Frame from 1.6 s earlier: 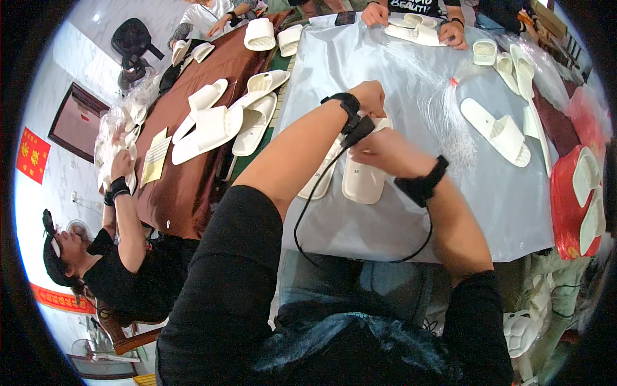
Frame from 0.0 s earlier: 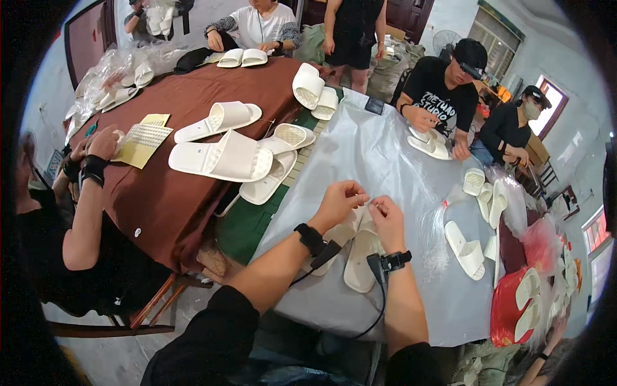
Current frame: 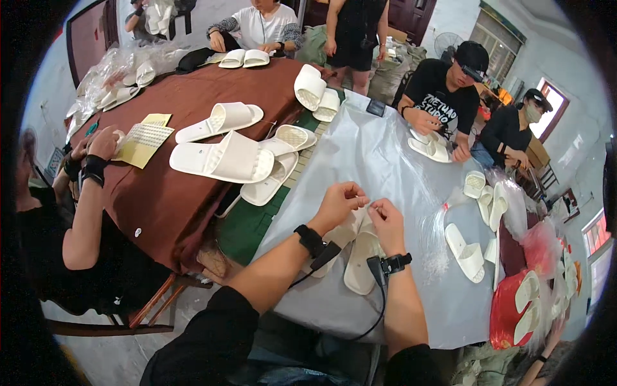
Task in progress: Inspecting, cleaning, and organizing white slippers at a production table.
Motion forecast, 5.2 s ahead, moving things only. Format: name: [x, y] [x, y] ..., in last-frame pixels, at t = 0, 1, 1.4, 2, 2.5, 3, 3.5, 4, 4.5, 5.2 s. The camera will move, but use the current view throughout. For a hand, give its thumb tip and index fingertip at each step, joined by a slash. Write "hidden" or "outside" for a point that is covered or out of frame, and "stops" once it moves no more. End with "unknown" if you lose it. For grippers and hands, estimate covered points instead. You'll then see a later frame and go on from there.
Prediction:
left hand: [365, 200]/[361, 198] [368, 206]/[364, 203] [368, 207]/[362, 202] [368, 208]/[363, 204] [369, 209]/[363, 204] [367, 209]/[364, 203] [367, 210]/[365, 205] [364, 204]/[365, 203] [352, 190]/[354, 192] [124, 188]/[121, 172]
right hand: [371, 209]/[372, 211] [370, 212]/[369, 210] [368, 210]/[368, 211] [370, 210]/[371, 211] [368, 211]/[368, 211] [368, 209]/[368, 211] [369, 210]/[369, 211] [370, 211]/[371, 210] [364, 205]/[366, 204] [341, 252]/[344, 237]

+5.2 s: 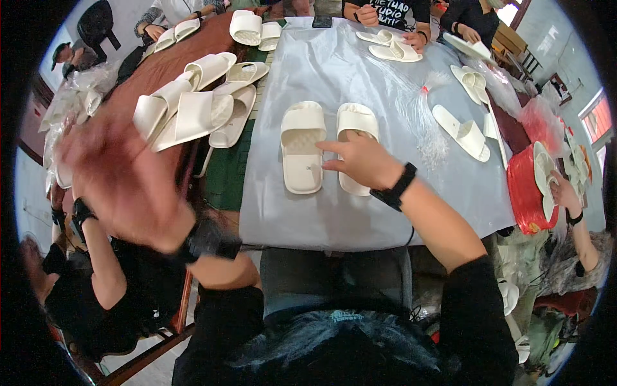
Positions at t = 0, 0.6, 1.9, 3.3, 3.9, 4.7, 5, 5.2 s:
white slipper: [303, 147] [465, 106] hidden hidden hidden hidden hidden hidden
white slipper: [357, 135] [508, 98] hidden hidden hidden hidden hidden hidden
white slipper: [150, 116] [150, 116] [150, 116] [152, 82] [392, 91] [385, 150] [399, 153] [444, 161]
white slipper: [174, 94] [174, 94] [174, 94] [138, 107] [341, 103] [328, 146] [325, 148] [357, 168]
left hand: [84, 171]/[77, 158] [159, 225]/[170, 219] [308, 160]/[308, 161] [153, 103]/[141, 101] [338, 124]/[331, 101] [356, 167]/[358, 150] [342, 168]/[350, 153] [331, 169]/[339, 160]
right hand: [331, 162]/[328, 146] [479, 104]/[482, 108] [372, 184]/[359, 187] [393, 146]/[391, 156] [443, 109]/[426, 120] [422, 166]/[433, 164] [443, 160]/[451, 163] [486, 157]/[493, 163]

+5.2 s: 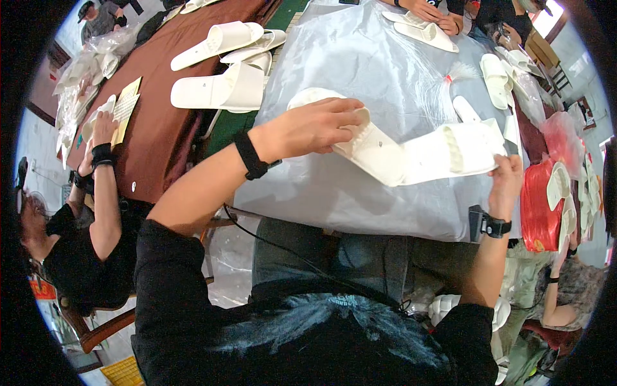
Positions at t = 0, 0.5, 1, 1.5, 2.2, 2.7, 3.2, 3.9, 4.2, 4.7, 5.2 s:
white slipper: [455, 152] [417, 148] [300, 158] [316, 148] stops
left hand: [332, 142]/[342, 133] [369, 127]/[393, 86] [293, 156]/[274, 119] [300, 156]/[297, 128] [321, 210]/[330, 222] [321, 184]/[335, 210] [337, 206]/[348, 240] [331, 190]/[322, 225] [333, 189]/[324, 223] [333, 189]/[322, 221] [333, 186]/[321, 218]
right hand: [500, 155]/[506, 163] [471, 106]/[488, 115] [414, 124]/[412, 123] [395, 213]/[406, 216] [356, 243]/[368, 241] [355, 241]/[369, 244] [345, 250]/[358, 251] [366, 240]/[379, 241] [358, 247]/[368, 245] [362, 246]/[369, 238] [364, 242]/[374, 239]

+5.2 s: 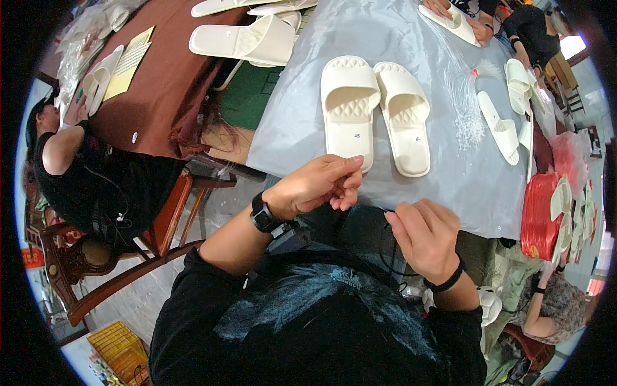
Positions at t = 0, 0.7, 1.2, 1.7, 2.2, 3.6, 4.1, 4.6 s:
thin clear plastic tag fastener: [374, 203] [374, 196] [377, 195] [385, 138] hidden hidden hidden [381, 52]
left hand: [362, 154]/[345, 186] [362, 147]/[348, 178] [366, 147]/[350, 175] [365, 102]/[374, 137] [324, 56]/[312, 70] [409, 64]/[424, 75] [386, 48]/[386, 49] [373, 46]/[376, 44]
right hand: [389, 217]/[402, 214] [388, 206]/[401, 205] [389, 203]/[402, 200] [399, 138]/[410, 145] [387, 120]/[397, 123] [377, 118]/[386, 118] [400, 103]/[404, 103] [381, 59]/[376, 54]

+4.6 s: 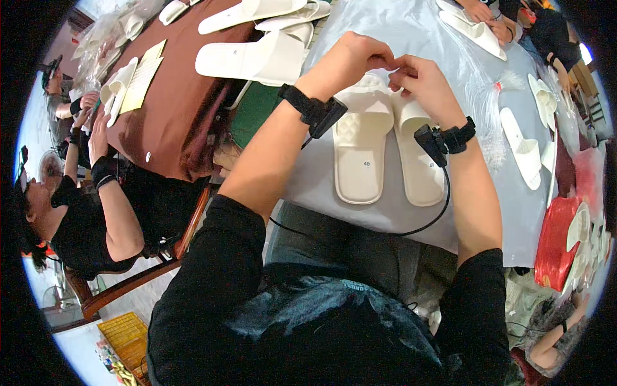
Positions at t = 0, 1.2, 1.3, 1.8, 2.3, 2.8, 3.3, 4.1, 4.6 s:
left hand: [384, 62]/[388, 59] [361, 50]/[367, 60] [360, 50]/[367, 60] [366, 57]/[373, 60] [372, 64]/[375, 63] [369, 62]/[377, 64] [371, 66]/[378, 67] [386, 71]/[388, 73] [385, 70]/[385, 69]

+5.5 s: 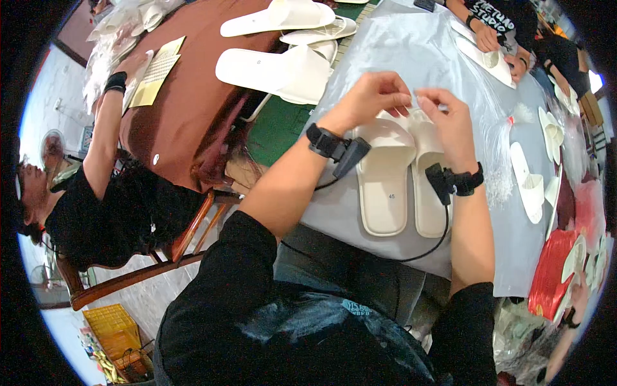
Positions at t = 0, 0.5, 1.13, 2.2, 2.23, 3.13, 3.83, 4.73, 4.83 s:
white slipper: [385, 174] [382, 166] [375, 136] [360, 150] [360, 150] [397, 107] [354, 78] [360, 75] [402, 98]
white slipper: [428, 174] [431, 171] [439, 148] [419, 162] [422, 163] hidden [411, 110] [390, 108] [387, 64]
left hand: [406, 98]/[406, 97] [366, 120]/[353, 109] [366, 69]/[361, 68] [362, 78]/[362, 67] [362, 77]/[362, 63] [388, 80]/[387, 80] [367, 71]/[373, 72] [367, 74]/[373, 73] [383, 86]/[384, 79]
right hand: [422, 102]/[421, 97] [447, 172]/[454, 132] [445, 148]/[454, 127] [432, 151]/[445, 122] [434, 151]/[446, 121] [469, 141]/[469, 128] [457, 143]/[456, 131] [458, 140]/[455, 124] [461, 140]/[454, 123]

